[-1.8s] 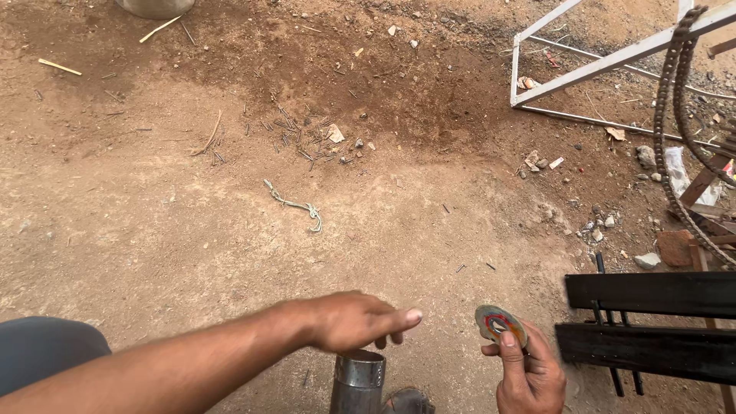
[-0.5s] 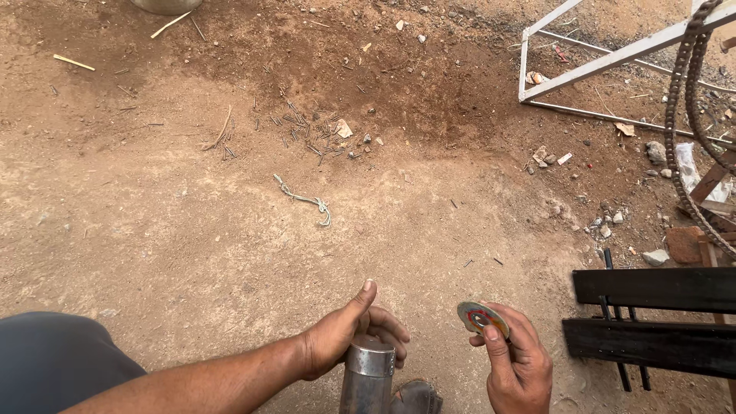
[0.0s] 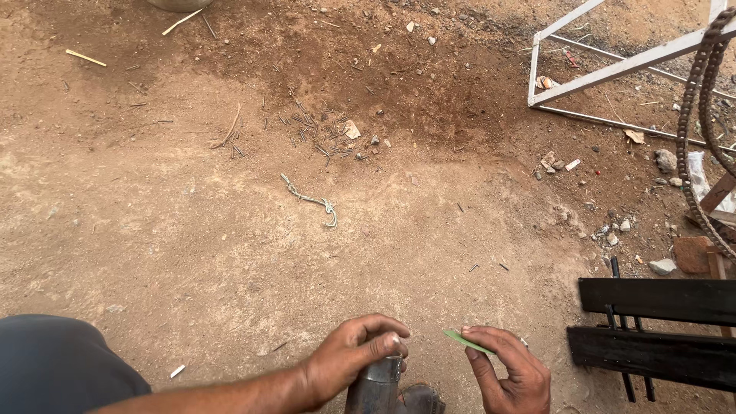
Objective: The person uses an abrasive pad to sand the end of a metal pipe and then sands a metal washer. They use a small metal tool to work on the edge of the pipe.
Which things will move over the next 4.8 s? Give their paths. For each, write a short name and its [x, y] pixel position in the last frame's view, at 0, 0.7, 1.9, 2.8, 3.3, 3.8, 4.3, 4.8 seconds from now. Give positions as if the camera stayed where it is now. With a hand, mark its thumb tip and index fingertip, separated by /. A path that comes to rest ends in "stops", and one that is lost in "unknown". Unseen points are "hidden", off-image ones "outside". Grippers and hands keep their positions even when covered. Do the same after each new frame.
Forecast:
steel pipe with metal collar: [374, 388] [376, 388] [375, 386] [382, 368] [382, 368] [382, 368] [382, 368] [382, 375]
small green abrasive disc with colorful label: [469, 343] [468, 345] [459, 345] [470, 332] [499, 356] [501, 359] stops
left hand: [392, 332]/[404, 339] [385, 307]/[398, 356] [398, 371]/[400, 350] [359, 289]/[401, 333] [457, 307]/[442, 339] [469, 313]/[457, 335] [474, 300]/[459, 325] [473, 335]/[465, 342]
right hand: [470, 352]/[465, 341] [466, 350]/[461, 339] [463, 353]/[458, 343] [466, 342]/[461, 330] [499, 359]/[495, 351] stops

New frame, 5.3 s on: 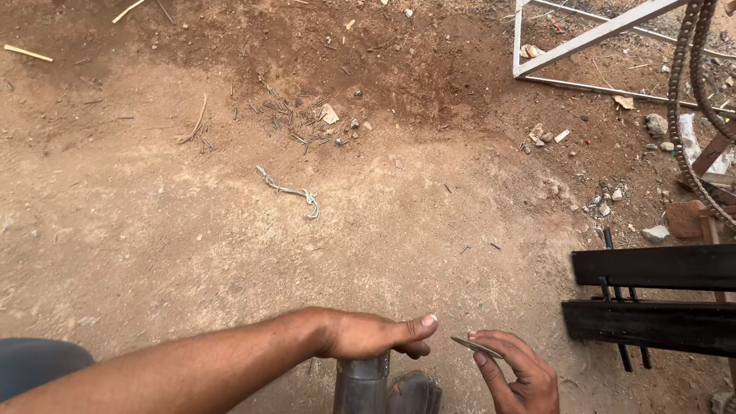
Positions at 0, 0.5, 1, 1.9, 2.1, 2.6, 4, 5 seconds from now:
small green abrasive disc with colorful label: [476, 347] [472, 355] [469, 349] [407, 397] [402, 394] [343, 411] [385, 395] [445, 388]
left hand: [427, 326]/[423, 355] [437, 344]/[421, 375] [434, 347]/[411, 380] [355, 361]/[388, 340] [355, 365]/[385, 349] stops
right hand: [480, 359]/[475, 349] [473, 360]/[468, 348] [473, 357]/[468, 346] [409, 400]/[409, 389] [402, 391]/[401, 382] outside/[349, 394] [384, 396]/[387, 383] [436, 393]/[438, 383]

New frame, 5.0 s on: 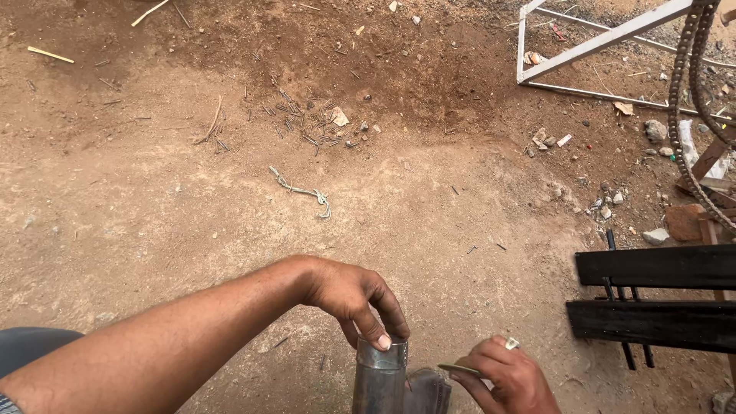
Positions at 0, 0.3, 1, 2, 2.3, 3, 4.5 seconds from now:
steel pipe with metal collar: [379, 380] [374, 379] [370, 383] [370, 388] [370, 388] [366, 396] [363, 377]
small green abrasive disc with colorful label: [462, 370] [465, 376] [470, 384] stops
left hand: [385, 343]/[405, 333] [419, 335]/[404, 352] [419, 335]/[396, 343] [408, 347]/[385, 341] [406, 347]/[407, 340] [405, 343]/[376, 347] [404, 399]/[349, 323]
right hand: [451, 376]/[453, 367] [455, 380]/[459, 380] [354, 406]/[354, 372] outside/[359, 381] outside/[352, 385] stops

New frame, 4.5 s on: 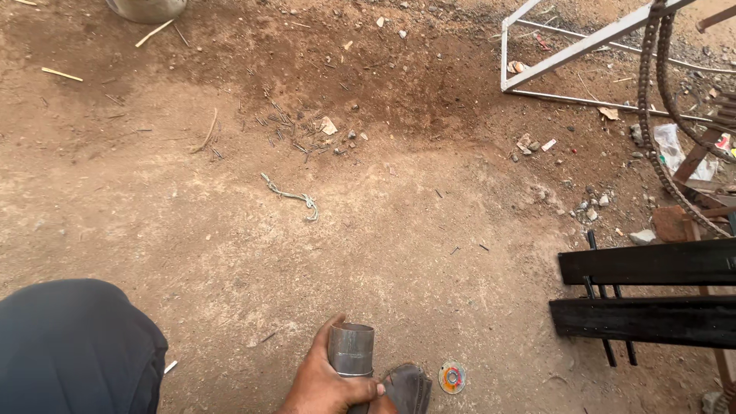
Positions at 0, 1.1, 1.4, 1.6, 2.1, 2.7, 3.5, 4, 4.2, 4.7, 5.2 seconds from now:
steel pipe with metal collar: [351, 366] [359, 366] [359, 364] [355, 366] [361, 363] [360, 364] [357, 363] [360, 363] [359, 370] [364, 374] [364, 374]
small green abrasive disc with colorful label: [452, 377] [452, 377] [452, 377] [452, 377] [452, 377] [452, 377] [452, 377] [452, 377] [452, 377] [464, 378] [464, 386]
left hand: [384, 381]/[338, 314] [386, 374]/[352, 307] [385, 372]/[359, 305] [382, 370]/[367, 304] [387, 367]/[372, 313] [386, 363]/[368, 314] [385, 364]/[369, 315] [386, 363]/[373, 319] [351, 307]/[375, 314] [359, 310]/[353, 296] [365, 298]/[362, 286]
right hand: [330, 408]/[340, 374] [333, 404]/[342, 373] [332, 401]/[341, 370] [332, 397]/[341, 367] [332, 393]/[341, 364] [332, 392]/[341, 364] [335, 391]/[342, 364] [339, 396]/[344, 367] [382, 407]/[383, 374] [460, 412]/[451, 365] [464, 397]/[463, 367]

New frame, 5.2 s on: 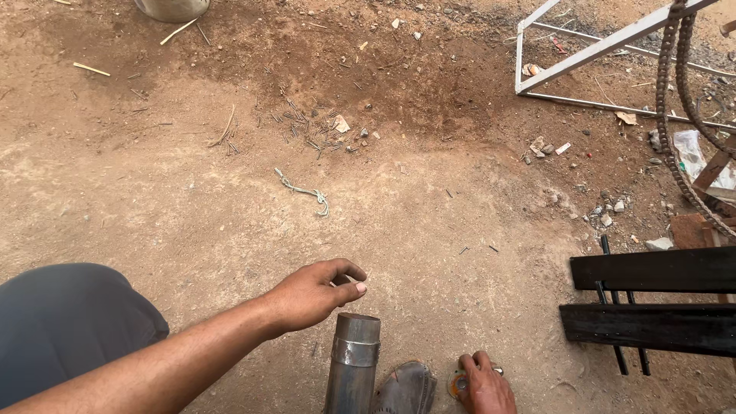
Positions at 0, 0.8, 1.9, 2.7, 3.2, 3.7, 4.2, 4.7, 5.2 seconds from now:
small green abrasive disc with colorful label: [465, 385] [406, 381] [389, 379] [382, 378] [373, 380] [378, 372] [379, 376] [372, 383] [360, 378]
left hand: [362, 290]/[360, 279] [333, 270]/[361, 284] [346, 356]/[365, 340] [354, 341]/[364, 342] [355, 343]/[364, 343] [355, 345]/[365, 345] [353, 345]/[367, 344] [353, 347]/[363, 345] [338, 331]/[369, 350]
right hand: [465, 397]/[464, 366] [398, 392]/[401, 380] [389, 378]/[394, 373] [389, 388]/[388, 375] [388, 387]/[384, 377] [384, 381]/[386, 375] [383, 382]/[384, 372] [378, 382]/[378, 374] [376, 385]/[378, 375]

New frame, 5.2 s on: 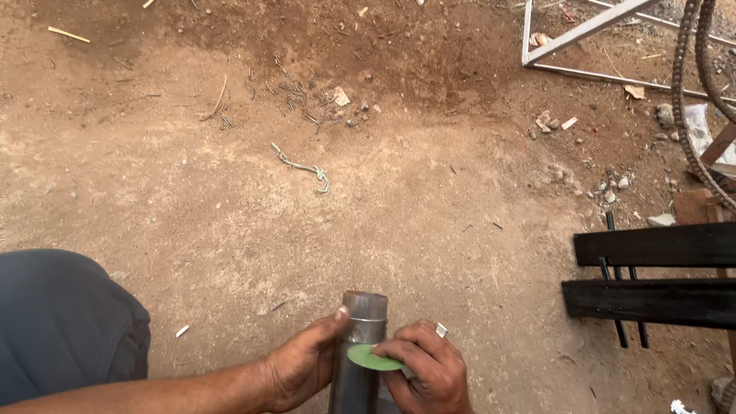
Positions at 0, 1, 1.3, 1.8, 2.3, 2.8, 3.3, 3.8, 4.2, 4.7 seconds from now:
steel pipe with metal collar: [359, 355] [366, 354] [359, 354] [336, 375] [354, 399] [375, 406] outside outside outside outside
small green abrasive disc with colorful label: [375, 358] [388, 360] [385, 364] [473, 402] [411, 344] [430, 388] [411, 387] [395, 394] [393, 391] [379, 386]
left hand: [343, 310]/[373, 328] [351, 317]/[375, 336] [338, 309]/[366, 327] [300, 294]/[352, 332] [316, 322]/[373, 354] [333, 350]/[349, 341] [340, 374]/[376, 390] [343, 381]/[369, 384] [339, 377]/[369, 385] [332, 375]/[366, 379]
right hand: [383, 362]/[385, 353] [388, 363]/[389, 350] [386, 367]/[387, 355] outside/[474, 395] [410, 344]/[411, 346] [424, 388]/[425, 387] [404, 392]/[407, 387] [397, 403]/[400, 393] [394, 400]/[398, 390] [383, 399]/[387, 387]

